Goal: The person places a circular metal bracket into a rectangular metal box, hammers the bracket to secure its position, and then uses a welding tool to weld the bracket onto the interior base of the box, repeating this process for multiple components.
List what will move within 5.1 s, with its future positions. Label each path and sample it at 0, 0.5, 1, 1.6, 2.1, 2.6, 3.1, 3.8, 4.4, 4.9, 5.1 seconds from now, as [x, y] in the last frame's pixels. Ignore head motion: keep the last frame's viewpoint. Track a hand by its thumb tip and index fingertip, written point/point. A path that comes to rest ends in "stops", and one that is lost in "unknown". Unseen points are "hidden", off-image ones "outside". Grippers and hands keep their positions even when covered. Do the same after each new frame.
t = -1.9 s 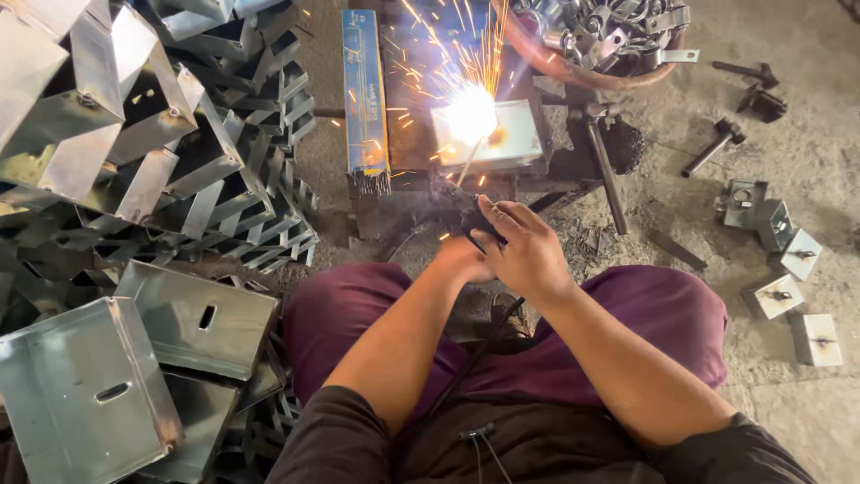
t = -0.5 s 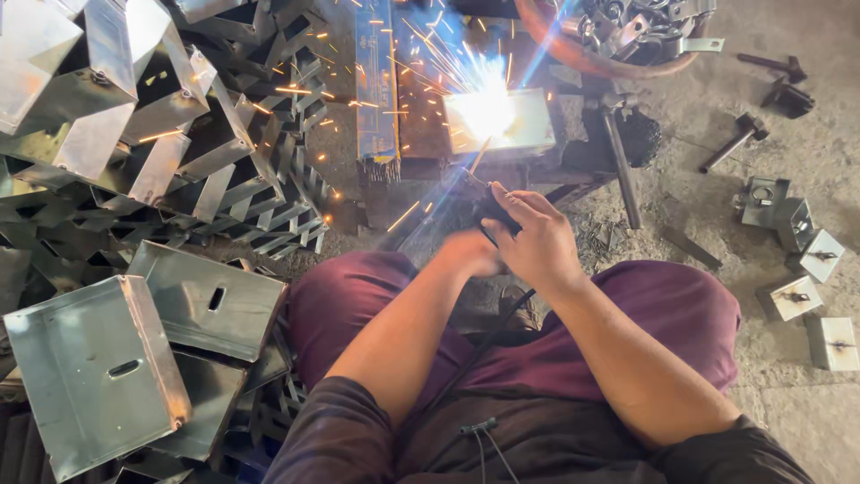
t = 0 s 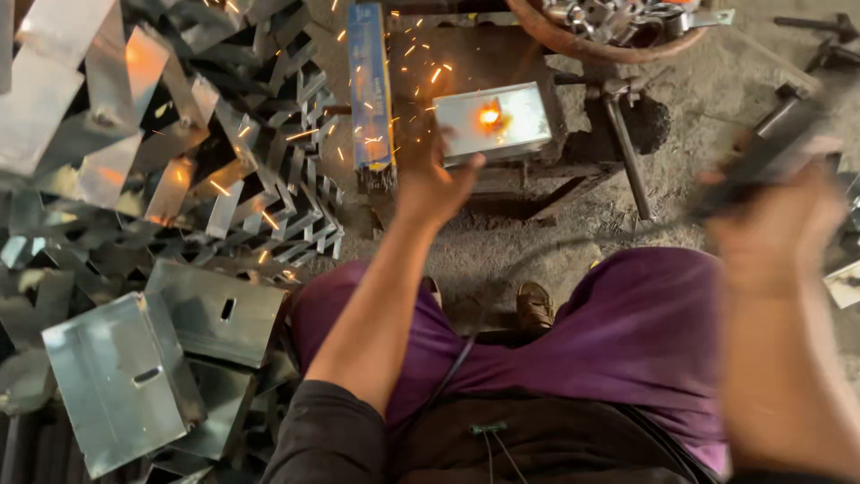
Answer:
rectangular metal box with bracket: [492, 121] [472, 137] [583, 221] [744, 270] [744, 263] [745, 257] stops
slotted rectangular metal box: [121, 380] hidden hidden hidden [134, 393] [165, 361] [474, 197] [470, 160] stops
welding electrode holder with cable: [759, 159] [715, 340] [709, 374] [728, 344] stops
left hand: [480, 164]/[451, 132] [446, 184]/[432, 105] [605, 225]/[643, 188] [558, 260]/[545, 224] [209, 285]/[173, 296] [150, 319]/[136, 343] [482, 163]/[463, 181] [559, 34]/[534, 15] [529, 24]/outside [636, 32]/outside [622, 25]/outside
right hand: [807, 162]/[771, 141] [724, 335]/[699, 333] [715, 366]/[705, 371] [795, 254]/[785, 267] [602, 140]/[609, 160] unknown

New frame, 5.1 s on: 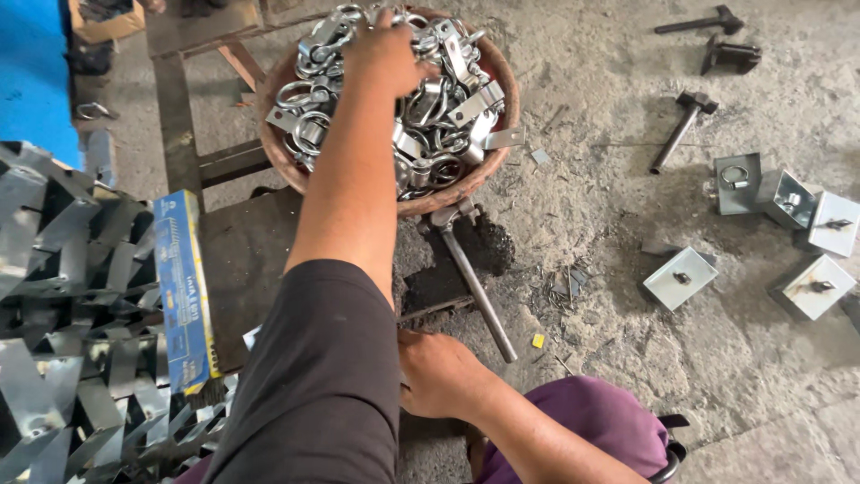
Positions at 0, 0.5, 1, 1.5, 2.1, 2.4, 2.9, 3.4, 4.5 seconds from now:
left hand: [431, 76]/[405, 26] [396, 43]/[406, 23] [374, 121]/[376, 92] [352, 199]/[356, 165] [502, 137]/[473, 73] [458, 100]/[456, 76] [354, 120]/[340, 88] [349, 150]/[320, 107] [288, 191]/[305, 193]
right hand: [400, 390]/[383, 352] [396, 385]/[385, 345] [387, 384]/[378, 341] [382, 392]/[373, 346] [399, 370]/[397, 339] [403, 364]/[395, 331] [381, 370]/[375, 321] [373, 367]/[369, 319] [355, 332]/[358, 274]

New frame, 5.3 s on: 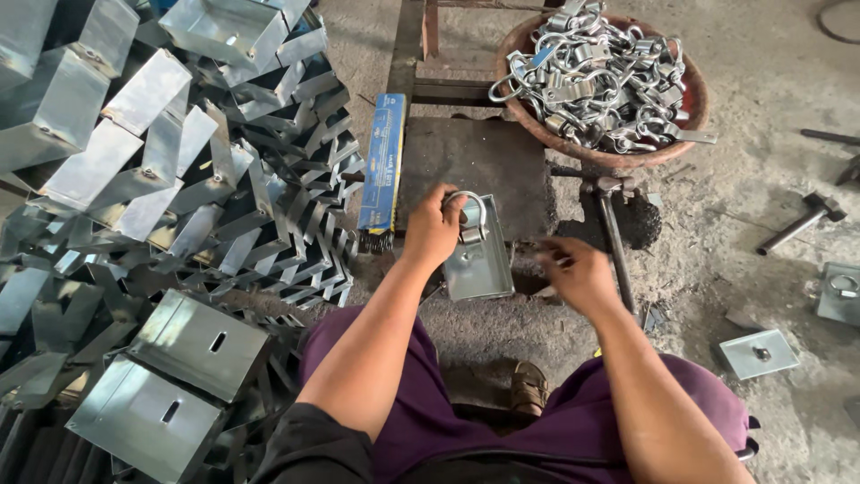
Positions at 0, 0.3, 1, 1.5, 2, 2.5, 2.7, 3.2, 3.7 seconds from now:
slotted rectangular metal box: [477, 251] [478, 252] [483, 261] [487, 249] [490, 241] [490, 242] [491, 240] [489, 240] [476, 194]
metal ring bracket: [468, 219] [477, 227] [486, 227] [489, 224] [486, 224] [482, 224] [482, 222] [490, 220] hidden
steel-handled hammer: [614, 239] [612, 220] [645, 196] [620, 256] [830, 410] [609, 268] [565, 287] [611, 224] [617, 228]
left hand: [466, 196]/[461, 195] [474, 202]/[469, 200] [485, 202]/[483, 195] [484, 201]/[483, 197] [474, 201]/[468, 188] [467, 203]/[460, 192] [467, 202]/[460, 192] [479, 210]/[475, 201] [476, 220]/[466, 201]
right hand: [539, 259]/[544, 242] [605, 254]/[632, 233] [635, 265]/[632, 264] [600, 314]/[596, 304] [768, 422]/[764, 368] [587, 310]/[583, 313] [559, 305]/[566, 306] [622, 270]/[634, 264] [619, 272]/[626, 246]

